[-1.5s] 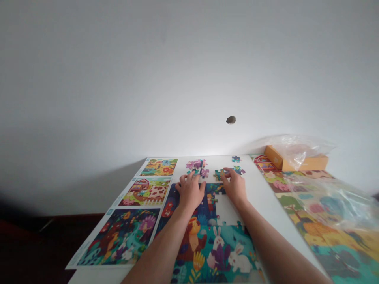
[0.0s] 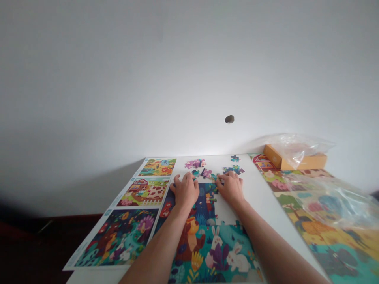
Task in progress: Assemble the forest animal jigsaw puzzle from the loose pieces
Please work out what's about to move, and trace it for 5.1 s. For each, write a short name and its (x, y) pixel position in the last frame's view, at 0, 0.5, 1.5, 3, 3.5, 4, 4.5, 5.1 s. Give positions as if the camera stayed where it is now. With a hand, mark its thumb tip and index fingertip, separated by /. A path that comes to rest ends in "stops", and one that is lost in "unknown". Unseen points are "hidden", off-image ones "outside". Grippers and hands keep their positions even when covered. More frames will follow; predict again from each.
light teal puzzle piece: (196, 173) (197, 176) (203, 172) (214, 174) (213, 175) (209, 179) (211, 182) (222, 198)
left hand: (195, 181)/(194, 178) (196, 181)/(194, 175) (199, 175)/(198, 174) (209, 182)/(209, 182) (208, 182)/(208, 181) (203, 177)/(206, 174) (204, 179)/(207, 178) (206, 181)/(210, 179)
right hand: (218, 179)/(217, 178) (218, 179)/(217, 178) (215, 179)/(214, 175) (220, 170)/(218, 173) (219, 174)/(218, 175) (217, 178)/(214, 178) (216, 181)/(212, 175) (223, 190)/(220, 190)

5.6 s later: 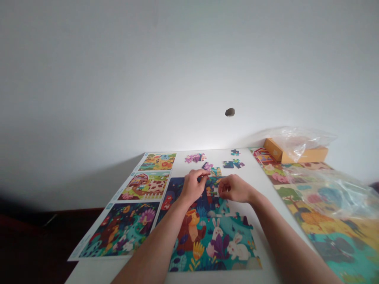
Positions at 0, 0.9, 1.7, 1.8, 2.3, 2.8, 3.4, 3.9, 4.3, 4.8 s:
dark blue corner puzzle piece: (228, 164) (228, 164) (228, 164) (228, 164) (228, 164) (228, 164) (228, 164) (228, 167) (226, 168) (218, 168)
left hand: (206, 176)/(211, 175) (222, 202)/(221, 210) (216, 193)/(212, 204) (215, 192)/(213, 202) (216, 193)/(213, 202) (212, 190)/(208, 198) (212, 187)/(209, 197) (210, 186)/(209, 195) (210, 183)/(209, 193) (210, 175)/(211, 172)
right hand: (224, 194)/(220, 197) (223, 197)/(221, 196) (224, 197)/(223, 198) (224, 197)/(223, 198) (223, 197)/(224, 197) (222, 197)/(222, 195) (231, 170)/(231, 164) (229, 170)/(229, 170) (228, 171)/(227, 168) (219, 171)/(218, 163)

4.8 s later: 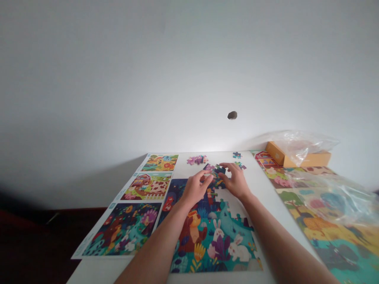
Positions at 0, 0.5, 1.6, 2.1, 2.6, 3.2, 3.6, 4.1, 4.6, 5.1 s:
dark blue corner puzzle piece: (220, 170) (215, 175) (216, 178) (215, 175) (218, 176) (218, 180) (219, 188) (220, 189) (229, 173) (230, 176)
left hand: (212, 177)/(212, 174) (210, 178)/(212, 175) (215, 182)/(212, 184) (211, 176)/(210, 172) (212, 178)/(213, 173) (212, 178)/(212, 183) (211, 179)/(212, 183) (211, 180)/(212, 184) (206, 178)/(210, 177) (210, 181)/(214, 180)
right hand: (221, 173)/(220, 165) (220, 174)/(215, 170) (219, 171)/(218, 170) (220, 173)/(218, 172) (223, 172)/(222, 176) (220, 177)/(220, 181) (217, 185)/(217, 187) (218, 187)/(219, 189) (232, 167)/(232, 170) (231, 169)/(231, 172)

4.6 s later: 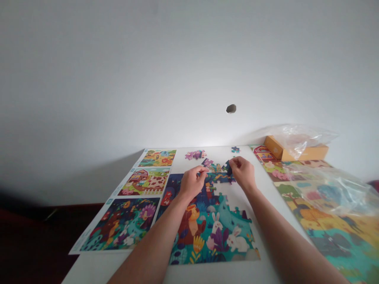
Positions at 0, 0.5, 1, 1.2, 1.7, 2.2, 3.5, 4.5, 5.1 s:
dark blue corner puzzle piece: (228, 167) (228, 170) (227, 171) (225, 179) (232, 171) (227, 188) hidden (227, 167) (227, 167)
green and yellow corner puzzle piece: (216, 168) (216, 168) (216, 168) (216, 168) (216, 168) (216, 168) (215, 168) (256, 221) (264, 244)
left hand: (205, 173)/(209, 172) (209, 176)/(212, 175) (214, 182)/(217, 182) (218, 189)/(220, 191) (218, 192)/(219, 194) (219, 192)/(222, 191) (211, 180)/(214, 173) stops
right hand: (231, 161)/(230, 164) (229, 163)/(229, 166) (228, 166)/(226, 166) (226, 172)/(221, 172) (235, 166)/(234, 167) (233, 189)/(228, 181) (219, 171)/(216, 162) (260, 211)/(257, 209) (261, 236)/(262, 231)

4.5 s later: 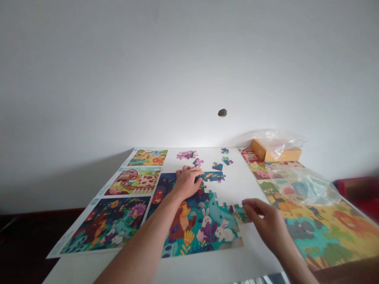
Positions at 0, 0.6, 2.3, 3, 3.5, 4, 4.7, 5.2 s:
green and yellow corner puzzle piece: (242, 213) (249, 232) (248, 235) stops
teal, green and purple puzzle piece: (227, 161) (227, 161) (227, 161) (227, 161) (227, 161) (227, 160) (217, 169) (230, 197)
right hand: (246, 205)/(243, 203) (246, 226)/(247, 223) (217, 178)/(212, 173) (216, 168)/(218, 162) (221, 162)/(222, 157) (226, 162)/(230, 159) (216, 177)/(213, 174) (224, 195)/(221, 192)

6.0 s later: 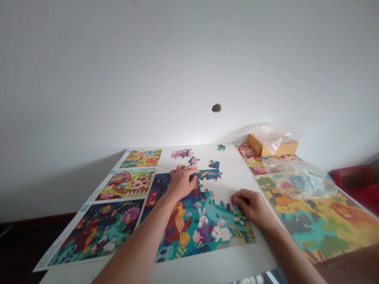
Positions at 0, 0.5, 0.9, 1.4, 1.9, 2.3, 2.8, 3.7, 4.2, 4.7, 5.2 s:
dark blue corner puzzle piece: (214, 164) (214, 164) (214, 164) (214, 164) (214, 164) (214, 164) (214, 164) (221, 165) (216, 167) (210, 169) (222, 169)
left hand: (196, 176)/(201, 173) (196, 176)/(201, 174) (196, 176)/(201, 173) (196, 176)/(201, 173) (197, 176)/(201, 174) (195, 177)/(199, 175) (192, 176)/(199, 173) (189, 172)/(198, 173) (201, 170)/(203, 162) (204, 174)/(206, 164) (201, 175)/(205, 170)
right hand: (235, 199)/(233, 203) (235, 201)/(234, 206) (236, 203)/(238, 203) (237, 203)/(234, 204) (236, 209)/(217, 190) (230, 210)/(212, 190) (220, 167)/(220, 159) (222, 166)/(226, 163) (217, 164)/(216, 159) (214, 167)/(213, 163) (227, 166)/(224, 167)

